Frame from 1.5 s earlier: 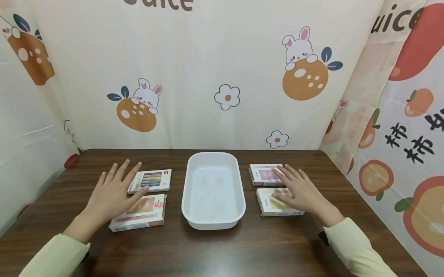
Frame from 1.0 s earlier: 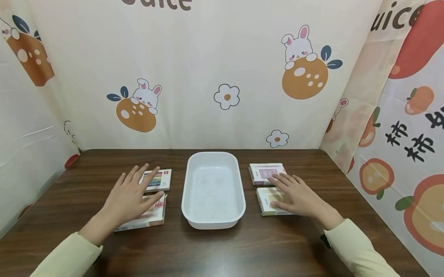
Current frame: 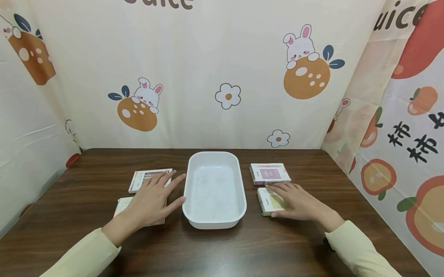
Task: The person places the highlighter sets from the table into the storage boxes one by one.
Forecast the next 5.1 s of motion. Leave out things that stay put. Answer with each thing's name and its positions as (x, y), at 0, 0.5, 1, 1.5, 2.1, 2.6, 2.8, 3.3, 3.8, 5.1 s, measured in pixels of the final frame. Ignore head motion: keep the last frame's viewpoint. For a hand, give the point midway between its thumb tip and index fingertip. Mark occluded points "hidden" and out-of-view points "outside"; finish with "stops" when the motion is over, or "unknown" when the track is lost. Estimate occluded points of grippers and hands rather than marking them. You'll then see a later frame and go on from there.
yellow highlighter box: (280, 201) (280, 201) (280, 201) (279, 199) (277, 191) (273, 180) (268, 176) (260, 169) (246, 166) (217, 164)
left hand: (184, 188) (190, 192) stops
right hand: (270, 202) (270, 202) (270, 203) (270, 201) (267, 193) (261, 183) (259, 178) (248, 170) (235, 168) (204, 167)

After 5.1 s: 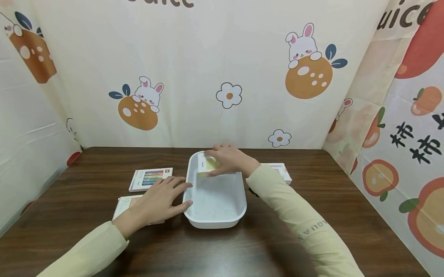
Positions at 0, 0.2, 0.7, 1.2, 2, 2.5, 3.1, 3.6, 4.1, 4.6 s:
yellow highlighter box: (217, 163) (216, 166) (215, 173) stops
right hand: (205, 166) (203, 169) (203, 174) (203, 175) (202, 178) (203, 176) (209, 172) (219, 168) (232, 166) (247, 166)

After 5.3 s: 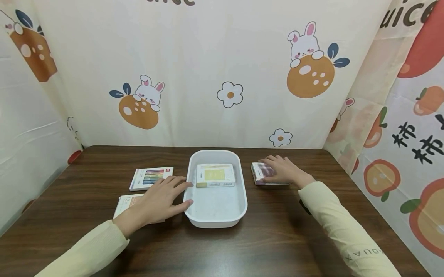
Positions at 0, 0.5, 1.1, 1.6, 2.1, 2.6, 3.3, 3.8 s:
purple highlighter box: (271, 173) (271, 173) (272, 173) (271, 172) (271, 168) (267, 163) (257, 161) (242, 163)
right hand: (261, 172) (262, 174) (262, 174) (262, 174) (260, 170) (256, 165) (244, 164) (230, 166)

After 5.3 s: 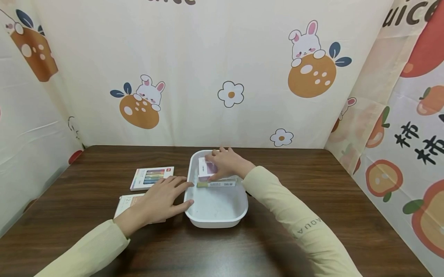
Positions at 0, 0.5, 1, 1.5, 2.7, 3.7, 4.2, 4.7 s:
right hand: (206, 171) (205, 172) (205, 171) (210, 168) (235, 180) (239, 189) stops

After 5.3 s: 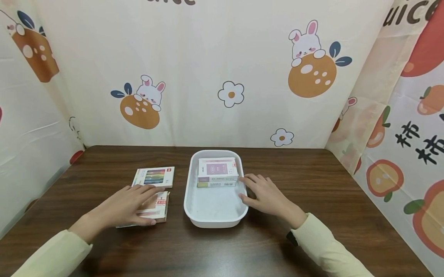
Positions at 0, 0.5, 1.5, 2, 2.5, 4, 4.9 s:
orange highlighter box: (142, 209) (142, 209) (143, 206) (146, 196) (153, 189) (200, 186) (215, 189)
left hand: (159, 207) (156, 209) (159, 207) (160, 196) (169, 190) (214, 190) (229, 193)

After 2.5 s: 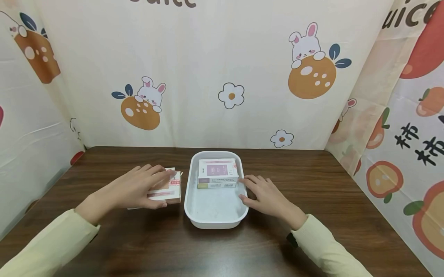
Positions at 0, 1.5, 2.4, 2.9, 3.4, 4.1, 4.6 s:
orange highlighter box: (154, 190) (200, 187) (215, 190) (216, 197) stops
left hand: (169, 190) (215, 190) (230, 194) (230, 200) stops

